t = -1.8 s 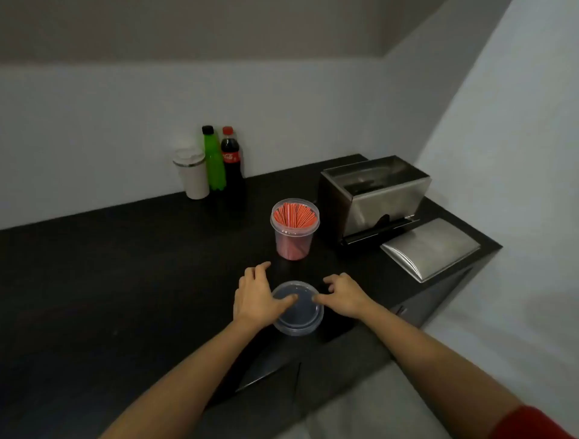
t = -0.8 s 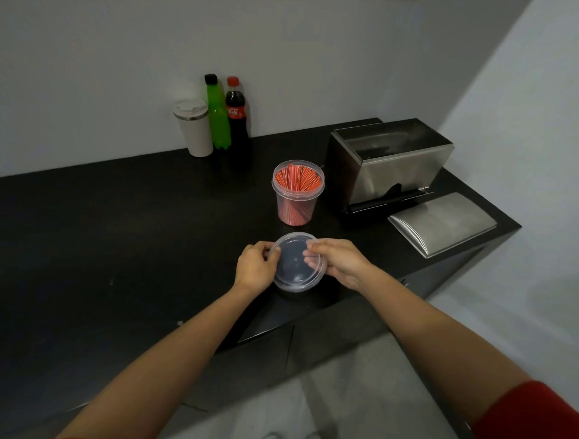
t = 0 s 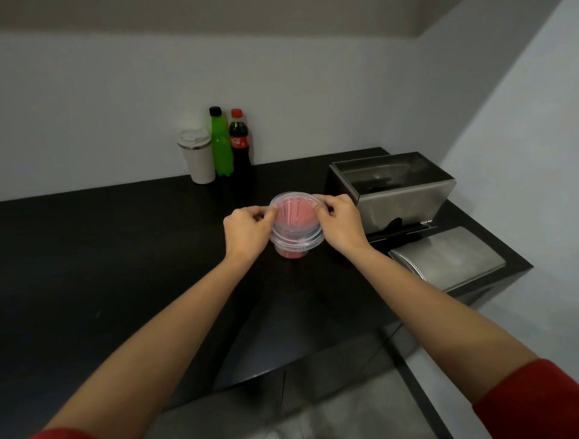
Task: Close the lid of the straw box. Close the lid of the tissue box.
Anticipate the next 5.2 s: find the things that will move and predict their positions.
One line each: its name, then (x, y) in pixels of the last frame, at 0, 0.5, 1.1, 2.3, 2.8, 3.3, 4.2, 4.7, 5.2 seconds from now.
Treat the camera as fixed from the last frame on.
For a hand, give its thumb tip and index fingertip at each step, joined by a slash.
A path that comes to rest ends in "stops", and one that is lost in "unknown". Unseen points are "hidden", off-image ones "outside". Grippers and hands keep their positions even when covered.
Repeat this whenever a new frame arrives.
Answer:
clear round plastic lid: (296, 220) (296, 203) (294, 208) (294, 210) (295, 210) stops
left hand: (274, 204)/(269, 203) (279, 186)/(275, 186) (277, 191)/(274, 191) (276, 196)/(275, 191) (279, 193)/(272, 185) (306, 185)/(302, 171) (427, 274)/(412, 242) (429, 263)/(412, 237) (431, 271)/(407, 245)
right hand: (316, 202)/(314, 190) (314, 187)/(314, 183) (312, 196)/(311, 192) (312, 191)/(314, 205) (312, 189)/(311, 193) (320, 187)/(322, 182) (449, 266)/(451, 255) (462, 245)/(467, 237) (475, 246)/(484, 239)

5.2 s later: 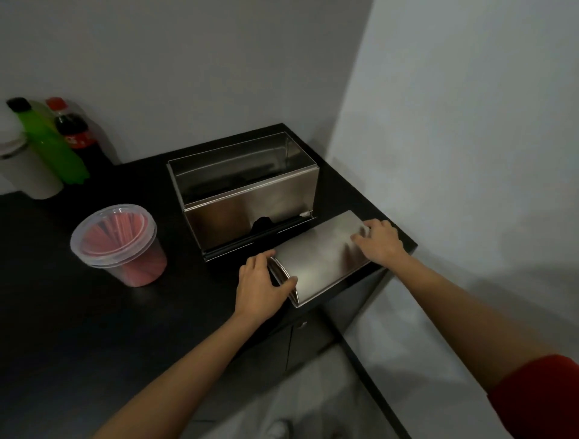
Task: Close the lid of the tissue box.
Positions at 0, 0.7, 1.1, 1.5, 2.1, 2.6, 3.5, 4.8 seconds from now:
curved steel tissue box lid: (323, 256) (328, 257) (329, 258) (329, 257) (328, 250) (300, 214) (243, 150) (241, 165)
left hand: (294, 276)/(273, 247) (296, 272)/(268, 251) (292, 272)/(263, 252) (293, 270)/(267, 253) (284, 265)/(252, 254) (252, 230)/(225, 217) (205, 153)/(197, 152) (206, 167)/(198, 169)
right hand: (351, 235)/(365, 224) (361, 227)/(370, 232) (361, 230)/(370, 237) (360, 231)/(362, 234) (370, 220)/(365, 220) (347, 175)/(348, 160) (282, 120)/(290, 125) (278, 138)/(291, 138)

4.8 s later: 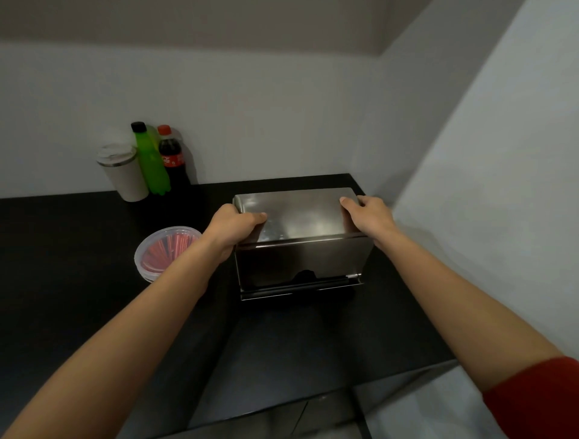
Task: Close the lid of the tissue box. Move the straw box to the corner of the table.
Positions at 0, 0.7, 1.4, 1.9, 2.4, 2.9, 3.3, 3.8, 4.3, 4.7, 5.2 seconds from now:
clear round plastic lid: (167, 251) (167, 251) (167, 251) (167, 251) (167, 251) (170, 251) (173, 243) (182, 215) (191, 196) (198, 179) (206, 165)
clear tub of red straws: (172, 266) (172, 266) (172, 266) (172, 266) (172, 266) (177, 275) (178, 267) (186, 238) (193, 216) (199, 197) (207, 183)
left hand: (266, 214)/(258, 212) (273, 217)/(244, 199) (261, 219)/(234, 192) (230, 254)/(202, 219) (172, 277)/(131, 219) (158, 297)/(136, 242) (160, 274)/(144, 235) (173, 240)/(157, 208) (181, 220)/(169, 197) (187, 202)/(180, 184) (200, 188)/(191, 174)
right hand: (341, 196)/(354, 197) (344, 197)/(353, 212) (324, 214)/(343, 196) (275, 241)/(286, 216) (163, 239)/(183, 207) (151, 276)/(187, 240) (155, 264)/(192, 229) (167, 231)/(202, 202) (172, 215)/(208, 198) (180, 195)/(209, 182) (199, 169)/(217, 172)

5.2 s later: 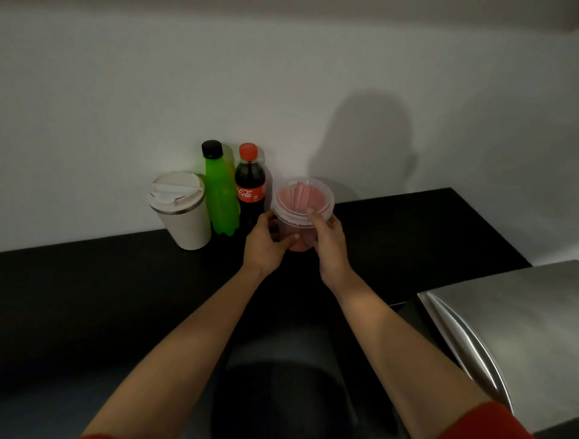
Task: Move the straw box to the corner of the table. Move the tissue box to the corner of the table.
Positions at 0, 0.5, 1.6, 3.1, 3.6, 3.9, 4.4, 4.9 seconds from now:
curved steel tissue box lid: (525, 339) (525, 339) (525, 339) (525, 339) (525, 339) (525, 339) (531, 318) (523, 309)
stainless steel tissue box: (425, 333) (425, 333) (425, 333) (425, 333) (425, 333) (425, 333) (440, 318) (436, 312)
left hand: (299, 236)/(278, 210) (299, 225)/(277, 201) (298, 227)/(275, 200) outside/(466, 358) outside/(434, 379) outside/(427, 366) outside/(421, 354) outside/(417, 343)
right hand: (304, 212)/(315, 207) (309, 202)/(317, 202) (314, 197)/(334, 200) outside outside (578, 435)/outside (550, 426)/outside (545, 412)/outside

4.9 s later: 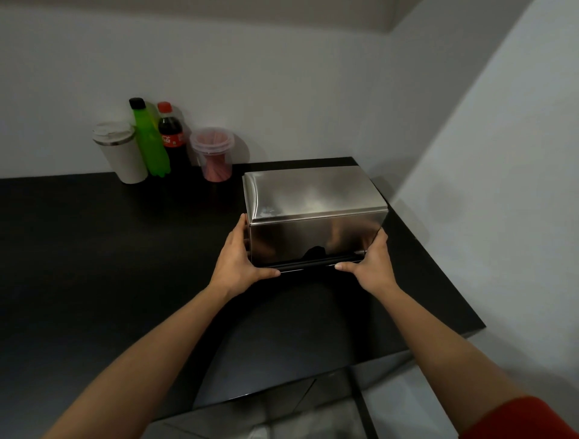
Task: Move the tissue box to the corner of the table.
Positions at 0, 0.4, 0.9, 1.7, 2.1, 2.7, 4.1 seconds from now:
curved steel tissue box lid: (314, 193) (307, 177) (299, 158) (288, 137) (285, 130) stops
stainless steel tissue box: (314, 236) (309, 222) (302, 204) (292, 180) (288, 172) (288, 169) (289, 166)
left hand: (281, 273)/(245, 212) (277, 250)/(243, 194) (271, 222)/(241, 176) (263, 194)/(240, 163) (262, 183)/(244, 156) stops
right hand: (335, 265)/(369, 226) (326, 244)/(356, 209) (316, 219)/(344, 189) (305, 192)/(332, 162) (303, 184)/(328, 155) (302, 182)/(325, 155) (300, 185)/(325, 159)

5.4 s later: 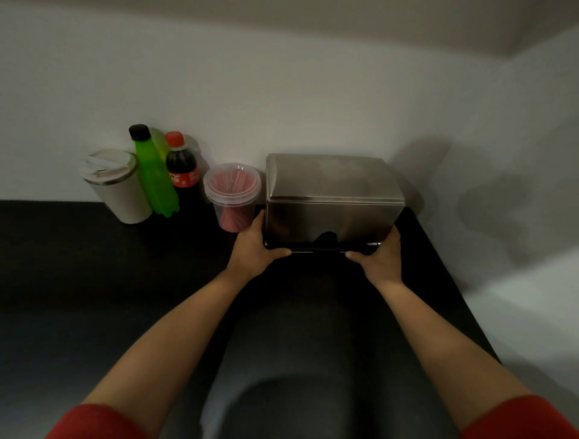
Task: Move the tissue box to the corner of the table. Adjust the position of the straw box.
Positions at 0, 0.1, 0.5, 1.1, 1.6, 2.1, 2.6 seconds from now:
left hand: (290, 251)/(273, 209) (288, 251)/(270, 212) (274, 244)/(251, 215) (211, 210)/(196, 193) (211, 185)/(203, 174) stops
right hand: (345, 254)/(382, 221) (346, 252)/(386, 222) (327, 250)/(359, 230) (225, 236)/(247, 209) (216, 217)/(248, 186) (211, 217)/(247, 185) (211, 217)/(247, 185)

